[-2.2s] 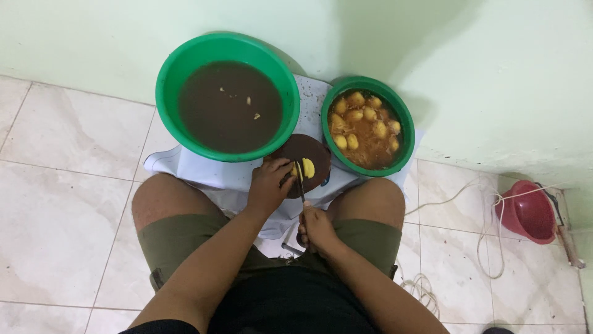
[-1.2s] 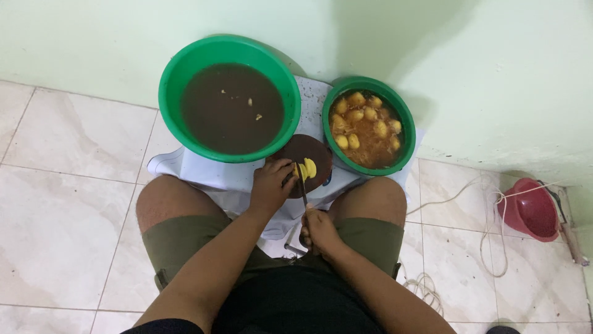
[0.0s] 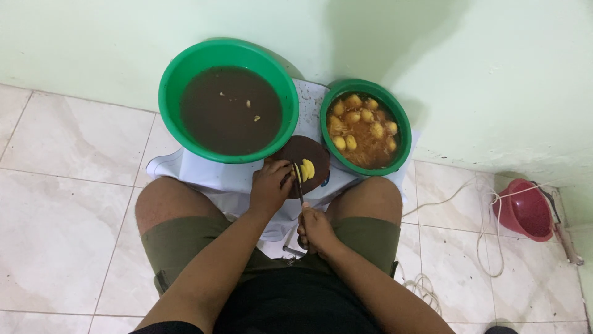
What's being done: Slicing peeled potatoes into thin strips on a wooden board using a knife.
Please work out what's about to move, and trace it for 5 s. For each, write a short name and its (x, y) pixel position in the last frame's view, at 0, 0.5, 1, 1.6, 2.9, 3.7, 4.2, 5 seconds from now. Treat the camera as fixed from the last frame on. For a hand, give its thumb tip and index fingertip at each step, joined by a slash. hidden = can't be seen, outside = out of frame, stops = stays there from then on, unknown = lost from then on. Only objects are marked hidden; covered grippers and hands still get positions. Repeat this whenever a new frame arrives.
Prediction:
kitchen knife: (300, 193) (299, 192) (302, 192) (300, 195) (357, 186) (358, 183) (349, 186) (338, 186)
peeled yellow potato, sliced: (300, 172) (301, 172) (301, 172) (302, 172) (310, 167) (313, 167) stops
left hand: (292, 176)/(293, 167) (290, 175)/(291, 168) (291, 175)/(292, 168) (290, 175)/(291, 170) (293, 171)/(299, 155) (296, 176)/(295, 165) (286, 173)/(287, 168) (282, 171)/(277, 170)
right hand: (304, 203)/(298, 223) (301, 202)/(296, 219) (305, 203)/(298, 222) (302, 203)/(297, 222) (362, 185)/(366, 189) (358, 198)/(349, 215) (351, 199)/(343, 217) (344, 203)/(333, 211)

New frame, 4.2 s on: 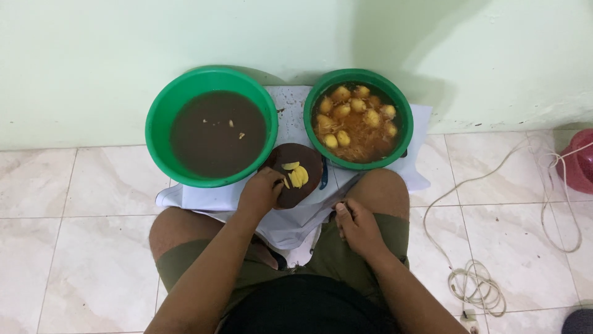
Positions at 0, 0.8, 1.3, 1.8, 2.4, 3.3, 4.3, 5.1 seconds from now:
kitchen knife: (338, 188) (330, 189) (327, 190) (339, 188) (361, 177) (335, 193) (295, 199) (292, 202)
left hand: (282, 183)/(282, 178) (276, 183)/(273, 182) (273, 181)/(273, 185) (299, 155)/(301, 158) (298, 154)/(298, 148) (283, 175)/(280, 174) (275, 189)/(272, 180) (277, 188)/(273, 180)
right hand: (341, 202)/(337, 221) (339, 206)/(330, 216) (334, 207)/(331, 219) (341, 202)/(335, 223) (362, 197)/(343, 209) (341, 207)/(334, 220) (304, 213)/(303, 228) (300, 214)/(298, 231)

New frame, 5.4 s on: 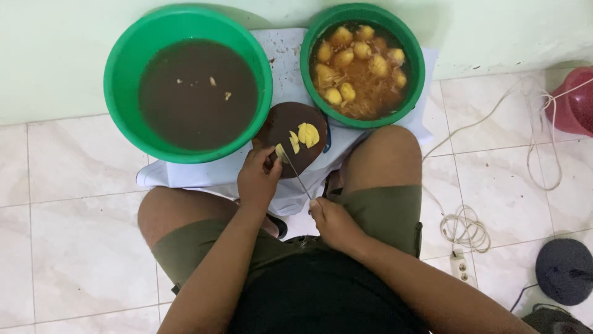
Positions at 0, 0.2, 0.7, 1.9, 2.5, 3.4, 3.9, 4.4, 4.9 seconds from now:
kitchen knife: (300, 180) (301, 180) (299, 176) (338, 191) (321, 179) (301, 176) (298, 175) (300, 176) (302, 179)
left hand: (277, 158)/(272, 148) (277, 158)/(271, 148) (277, 157)/(272, 147) (292, 145)/(296, 131) (282, 149)/(275, 151) (278, 159)/(273, 153) stops
right hand: (312, 202)/(314, 218) (319, 202)/(317, 223) (312, 195)/(311, 211) (350, 208)/(344, 228) (334, 199)/(328, 215) (311, 191)/(312, 207) (310, 189)/(311, 203) (312, 194)/(315, 206) (313, 193)/(317, 207)

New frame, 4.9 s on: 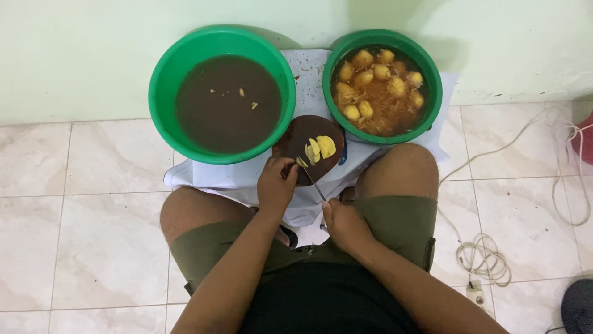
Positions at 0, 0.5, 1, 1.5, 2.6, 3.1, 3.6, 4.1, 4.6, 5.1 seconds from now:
kitchen knife: (317, 187) (314, 187) (313, 185) (340, 175) (322, 179) (321, 176) (324, 174) (321, 180) (314, 181) (314, 178)
left hand: (295, 166)/(292, 162) (295, 165)/(292, 162) (296, 166)/(291, 162) (308, 154)/(308, 145) (295, 162)/(291, 158) (301, 162)/(299, 147) (299, 163)/(298, 154) (298, 171)/(295, 156) (300, 167)/(293, 155) (299, 162)/(294, 154)
right hand: (326, 201)/(329, 216) (325, 201)/(323, 219) (323, 196)/(324, 212) (347, 186)/(336, 204) (329, 193)/(323, 211) (329, 191)/(323, 208) (332, 189)/(325, 206) (329, 192)/(323, 210) (321, 194)/(319, 211) (322, 194)/(322, 210)

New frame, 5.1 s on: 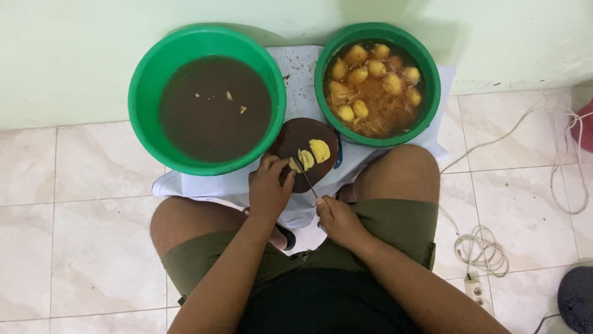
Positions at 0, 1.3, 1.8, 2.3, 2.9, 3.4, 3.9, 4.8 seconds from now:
kitchen knife: (309, 184) (311, 188) (309, 187) (308, 188) (308, 191) (310, 189) (316, 191) (343, 171)
left hand: (294, 169)/(288, 160) (294, 170)/(288, 162) (291, 168)/(288, 162) (291, 171)/(288, 163) (290, 170)/(287, 163) (290, 165)/(289, 161) (291, 176)/(302, 165) (312, 159)/(308, 148)
right hand: (319, 200)/(319, 216) (319, 205)/(321, 220) (319, 201)/(321, 219) (320, 203)/(318, 220) (318, 205)/(317, 224) (318, 197)/(315, 213) (321, 206)/(324, 213) (348, 188)/(335, 199)

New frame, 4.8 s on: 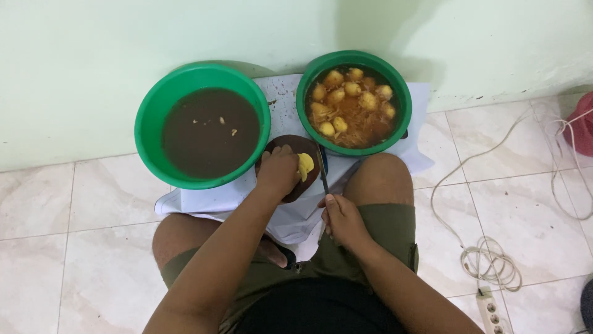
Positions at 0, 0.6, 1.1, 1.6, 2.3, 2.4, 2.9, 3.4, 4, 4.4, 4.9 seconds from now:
kitchen knife: (324, 181) (324, 181) (301, 200) (302, 196) (298, 197) (296, 198) (297, 198) (297, 197) (297, 200) (301, 199) (305, 199)
yellow potato slice: hidden hidden (261, 190) (274, 179) (280, 181) (280, 182) (279, 182) (277, 183) (279, 183) (282, 180) (283, 180)
left hand: (299, 173)/(294, 163) (293, 157)/(293, 145) (259, 200)/(256, 188) (270, 190)/(267, 188) (278, 187)/(273, 180) (277, 186)/(275, 180) (279, 186)/(274, 181) (277, 186)/(275, 180) (277, 186)/(274, 181) (278, 185)/(274, 181) (282, 185)/(279, 180)
right hand: (330, 195)/(319, 208) (330, 196)/(319, 209) (309, 210)/(308, 227) (310, 208)/(313, 226) (307, 207)/(309, 224) (307, 207)/(309, 226) (307, 205)/(309, 224) (306, 206)/(313, 225) (305, 210)/(312, 227) (311, 206)/(312, 227) (317, 212)/(314, 234)

